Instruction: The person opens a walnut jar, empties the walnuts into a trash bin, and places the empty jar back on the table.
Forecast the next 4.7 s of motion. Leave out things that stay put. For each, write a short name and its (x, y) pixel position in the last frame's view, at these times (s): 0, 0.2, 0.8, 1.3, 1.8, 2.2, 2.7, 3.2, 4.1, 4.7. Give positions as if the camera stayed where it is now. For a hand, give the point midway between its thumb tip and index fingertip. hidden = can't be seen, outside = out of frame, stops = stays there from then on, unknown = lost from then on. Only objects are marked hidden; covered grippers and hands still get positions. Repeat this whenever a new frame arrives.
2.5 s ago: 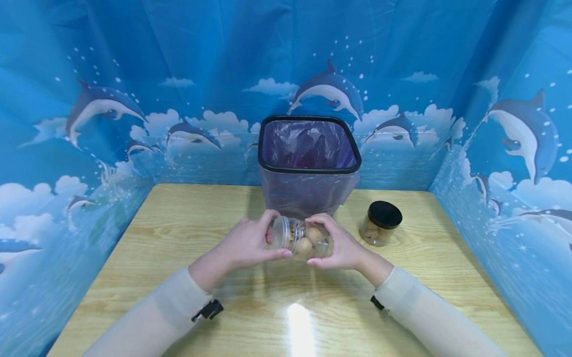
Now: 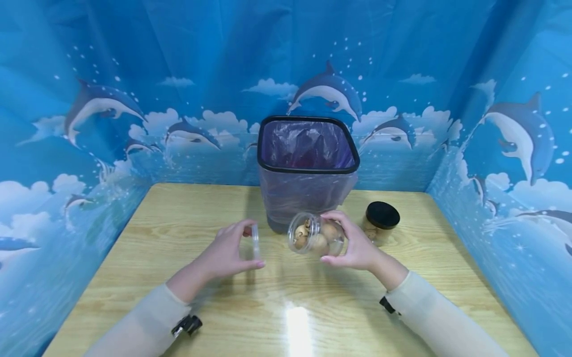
clear round jar lid: (255, 243) (254, 248) (246, 257) (245, 259) (245, 261) (244, 262) stops
left hand: (259, 242) (257, 247) (250, 255) (249, 260) (245, 259) (243, 260) (240, 262) (240, 264) (240, 265) (247, 245)

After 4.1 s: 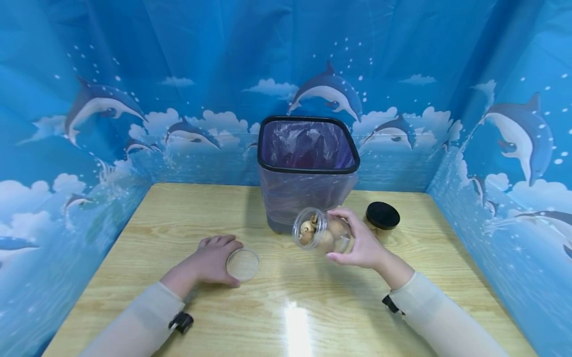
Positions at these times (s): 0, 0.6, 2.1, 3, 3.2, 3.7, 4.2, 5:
clear plastic jar: (324, 232) (326, 231) (333, 227) (334, 225) (336, 223) (346, 210) (369, 188) (382, 149)
bunch of walnuts: (322, 233) (325, 232) (330, 228) (332, 226) (333, 224) (344, 209) (365, 186) (378, 149)
left hand: (240, 265) (247, 245) (264, 174) (280, 164) stops
right hand: (329, 235) (332, 234) (337, 229) (339, 228) (342, 226) (352, 212) (379, 190) (388, 152)

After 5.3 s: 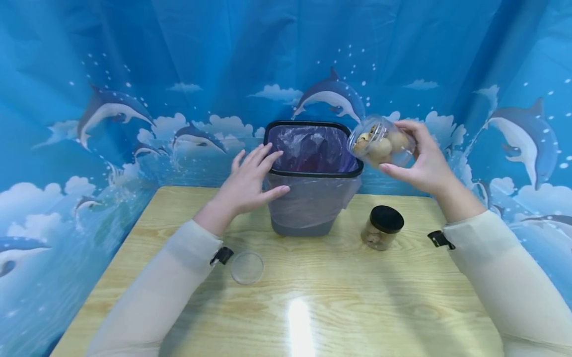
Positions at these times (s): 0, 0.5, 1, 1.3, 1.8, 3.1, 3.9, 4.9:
clear plastic jar: (382, 144) (376, 138) (371, 143) (371, 143) (369, 141) (367, 142) stops
bunch of walnuts: (379, 145) (373, 139) (370, 144) (369, 145) (366, 146) (362, 144) (358, 148) (358, 151)
right hand: (388, 145) (379, 135) (372, 139) (370, 140) (367, 138) (364, 140) stops

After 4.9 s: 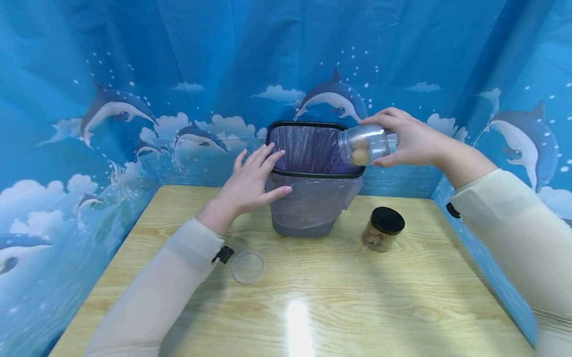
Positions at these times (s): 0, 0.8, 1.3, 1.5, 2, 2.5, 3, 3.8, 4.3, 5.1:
clear plastic jar: (366, 145) (363, 144) (361, 144) (360, 144) (356, 146) (356, 146) (356, 144) (360, 145) (354, 131) (360, 145)

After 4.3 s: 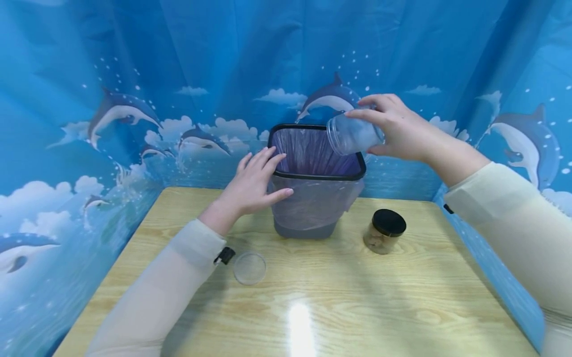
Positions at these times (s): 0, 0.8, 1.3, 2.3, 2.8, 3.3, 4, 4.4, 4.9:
clear plastic jar: (355, 133) (361, 147) (358, 136) (362, 147) (364, 145) (368, 147) (372, 152) (376, 157) (380, 169)
right hand: (358, 138) (362, 145) (361, 140) (364, 148) (366, 146) (370, 149) (374, 156) (380, 163) (385, 176)

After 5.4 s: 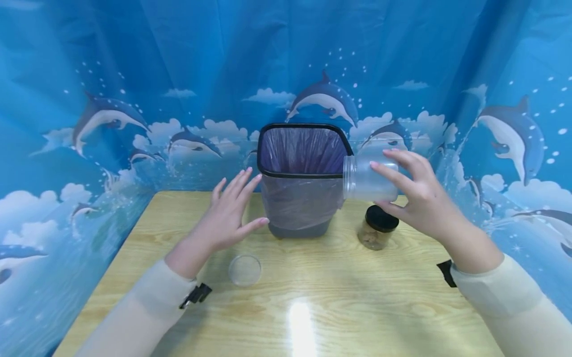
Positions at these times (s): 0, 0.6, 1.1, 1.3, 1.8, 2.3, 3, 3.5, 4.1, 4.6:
clear plastic jar: (371, 178) (366, 195) (361, 206) (358, 209) (352, 218) (345, 226) (339, 231) (336, 234) (335, 238) (334, 240)
left hand: (263, 197) (259, 211) (257, 218) (256, 222) (253, 228) (251, 237) (247, 253) (245, 262) (245, 267) (244, 270)
right hand: (373, 184) (369, 200) (364, 209) (360, 213) (356, 222) (349, 228) (343, 234) (340, 237) (339, 239) (339, 242)

